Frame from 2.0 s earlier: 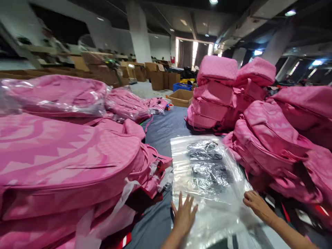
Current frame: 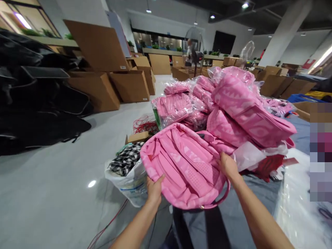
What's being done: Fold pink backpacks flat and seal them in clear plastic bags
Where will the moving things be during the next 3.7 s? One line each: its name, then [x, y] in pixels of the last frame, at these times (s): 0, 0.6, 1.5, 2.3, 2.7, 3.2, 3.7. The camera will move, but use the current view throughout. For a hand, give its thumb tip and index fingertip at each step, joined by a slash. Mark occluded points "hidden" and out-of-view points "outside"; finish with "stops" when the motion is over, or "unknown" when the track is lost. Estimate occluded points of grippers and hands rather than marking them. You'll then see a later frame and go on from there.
pink backpack: [184, 166] outside outside stops

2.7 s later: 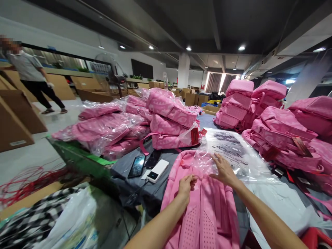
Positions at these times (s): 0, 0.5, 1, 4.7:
clear plastic bag: [223, 155] [224, 162] [223, 165] [201, 143]
left hand: [195, 175]/[195, 178] [211, 180]/[208, 187] [219, 190]/[216, 194] [182, 162]/[179, 162]
right hand: [212, 175]/[209, 159] [213, 187]/[208, 184] [232, 187]/[226, 185] [219, 170]/[219, 171]

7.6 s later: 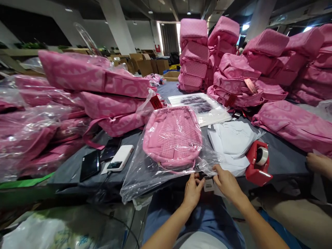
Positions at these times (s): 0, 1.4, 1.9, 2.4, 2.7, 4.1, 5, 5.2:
clear plastic bag: [170, 147] [170, 147] [170, 147] [170, 147] [170, 147] hidden [170, 148] [171, 155]
red and black hang tags: [208, 183] [215, 201] [216, 199] hidden hidden hidden hidden hidden
white tissue sleeve: [210, 173] [211, 182] [207, 179] [212, 186] [216, 207] hidden hidden hidden
left hand: [204, 178]/[200, 172] [206, 183]/[205, 183] [208, 183]/[207, 180] [221, 190]/[222, 189] [216, 198]/[221, 199] unknown
right hand: [218, 175]/[212, 171] [221, 201]/[222, 210] [213, 192]/[214, 189] [225, 195]/[219, 192] [230, 188]/[226, 180] unknown

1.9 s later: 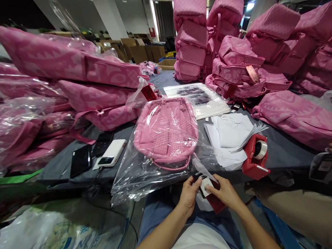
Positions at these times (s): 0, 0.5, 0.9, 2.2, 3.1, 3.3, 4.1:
clear plastic bag: [163, 143] [163, 143] [163, 143] hidden [162, 143] [165, 149] [170, 147]
white tissue sleeve: [203, 173] [208, 181] [211, 201] hidden hidden hidden hidden
left hand: [203, 178]/[203, 174] [216, 184]/[218, 183] [211, 193]/[216, 193] unknown
right hand: [208, 187]/[209, 183] [220, 190]/[214, 187] [225, 183]/[222, 175] unknown

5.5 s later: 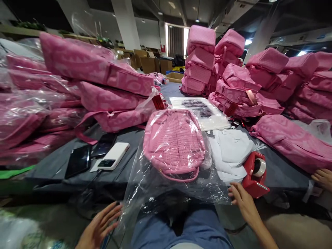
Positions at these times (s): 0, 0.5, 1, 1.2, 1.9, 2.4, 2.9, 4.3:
clear plastic bag: [174, 159] [177, 162] [176, 161] [176, 158] [175, 148] [175, 149] [172, 150] [168, 148]
left hand: [102, 213]/[116, 206] [122, 194]/[125, 203] [110, 212]/[122, 204] [110, 208]/[122, 199] [160, 172]/[156, 161] [175, 169]/[175, 171] [176, 165]/[176, 169] unknown
right hand: [232, 186]/[229, 186] [222, 177]/[226, 182] [229, 195]/[226, 191] [233, 183]/[230, 183] [227, 159]/[224, 164] [229, 161]/[224, 166] [240, 167]/[240, 167] [194, 179]/[201, 183]

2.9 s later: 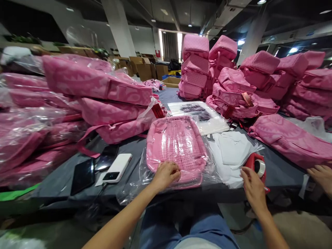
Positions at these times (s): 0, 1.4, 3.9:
right hand: [241, 170]/[240, 169] [197, 187]/[204, 190] [247, 197]/[253, 203]

